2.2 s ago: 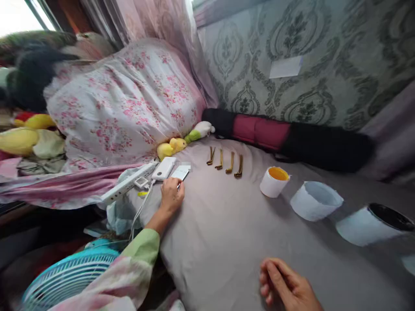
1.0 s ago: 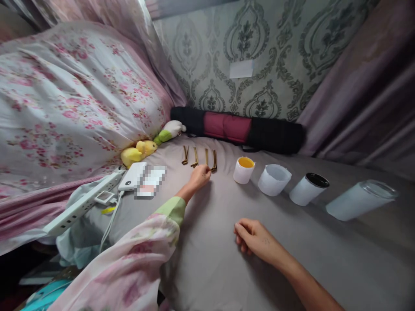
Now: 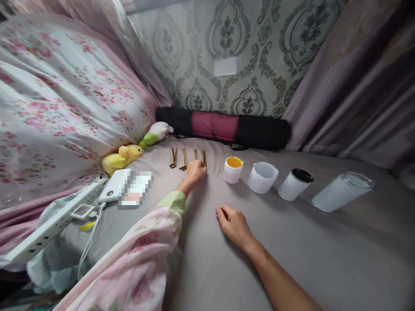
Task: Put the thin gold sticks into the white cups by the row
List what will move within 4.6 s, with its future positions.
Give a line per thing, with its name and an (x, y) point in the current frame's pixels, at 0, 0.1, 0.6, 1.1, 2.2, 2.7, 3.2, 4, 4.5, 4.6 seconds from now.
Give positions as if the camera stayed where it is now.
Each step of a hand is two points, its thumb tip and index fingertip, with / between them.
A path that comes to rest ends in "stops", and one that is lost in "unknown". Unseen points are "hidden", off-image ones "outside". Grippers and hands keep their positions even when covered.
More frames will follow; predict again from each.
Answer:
thin gold stick: hidden hidden hidden hidden (204, 157) (204, 158) (205, 159) (209, 163) (211, 169) (212, 171)
left hand: (205, 168)/(204, 167) (205, 168)/(205, 167) (204, 169)/(204, 168) (204, 168)/(204, 167) (205, 166)/(205, 165) (207, 163)/(207, 162) (210, 162)/(209, 163) (213, 168)/(214, 170) (216, 178)/(217, 176) (217, 182)/(218, 178)
right hand: (218, 209)/(217, 217) (218, 209)/(217, 217) (219, 209)/(218, 218) (219, 209)/(217, 218) (219, 209)/(217, 217) (219, 209)/(217, 217) (219, 209)/(217, 217) (218, 209)/(217, 218) (223, 204)/(219, 209) (228, 199)/(224, 203)

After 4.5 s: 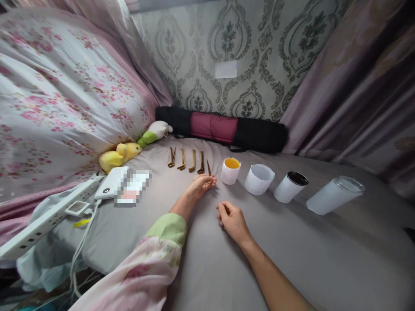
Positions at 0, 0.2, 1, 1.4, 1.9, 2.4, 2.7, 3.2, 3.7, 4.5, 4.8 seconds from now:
thin gold stick: (209, 169) (209, 171) (210, 177) (209, 173) (220, 169) (241, 175) (249, 182) (257, 193) (256, 197) stops
left hand: (214, 178)/(214, 176) (214, 182)/(215, 178) (218, 188)/(219, 186) (218, 189)/(219, 185) (223, 196)/(228, 189) (230, 204)/(237, 199) (233, 209)/(239, 204) (235, 213)/(243, 211) (237, 214)/(242, 215) (236, 214)/(239, 210) (239, 216)/(241, 210)
right hand: (220, 204)/(216, 209) (224, 199)/(221, 203) (235, 195)/(230, 194) (235, 195)/(230, 194) (239, 193)/(233, 192) (251, 189)/(243, 188) (259, 187)/(250, 187) (262, 186)/(255, 189) (263, 187)/(257, 192) (266, 186)/(259, 190) (269, 186)/(261, 189)

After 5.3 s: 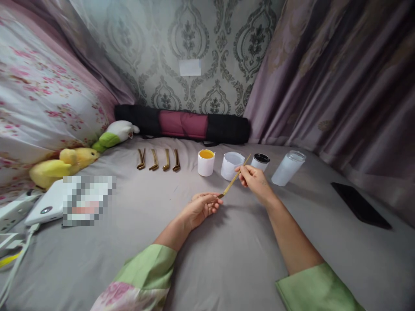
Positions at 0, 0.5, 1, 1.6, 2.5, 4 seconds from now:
thin gold stick: (235, 177) (234, 177) (234, 181) (235, 184) (240, 181) (295, 159)
right hand: (240, 166)/(235, 171) (239, 166)/(234, 173) (240, 170)/(235, 175) (246, 169)/(242, 174) (254, 163)/(250, 167) (333, 137)/(329, 142)

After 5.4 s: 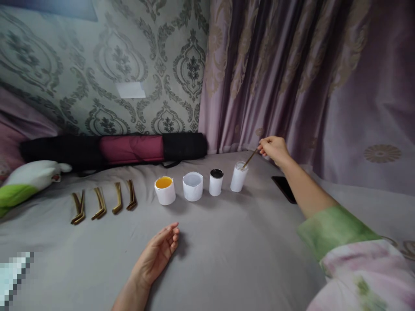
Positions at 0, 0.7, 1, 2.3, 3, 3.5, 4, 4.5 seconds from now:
thin gold stick: (249, 160) (245, 164) stops
right hand: (260, 141)/(259, 144) (248, 154)/(249, 155) (246, 157)/(246, 157) (243, 161)/(243, 160) (244, 156)/(245, 159) (246, 156)/(246, 158) (253, 152)/(252, 155) (253, 157)/(253, 162)

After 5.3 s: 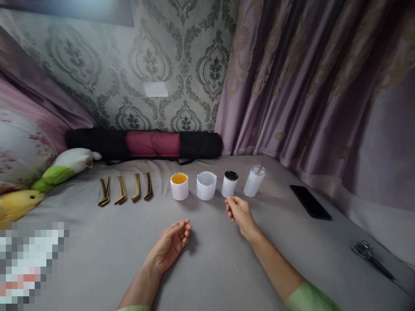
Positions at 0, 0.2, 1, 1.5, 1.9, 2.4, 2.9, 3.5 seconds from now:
left hand: (186, 225)/(188, 222) (186, 224)/(188, 221) (178, 207)/(178, 206) (164, 194)/(162, 196) (155, 190)/(155, 190) (149, 189)/(150, 189) stops
right hand: (228, 196)/(227, 203) (217, 200)/(216, 208) (213, 207)/(212, 213) stops

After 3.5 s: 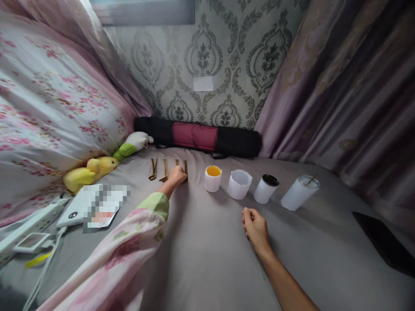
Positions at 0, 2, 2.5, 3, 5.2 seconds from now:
thin gold stick: hidden hidden (185, 167) hidden (195, 179)

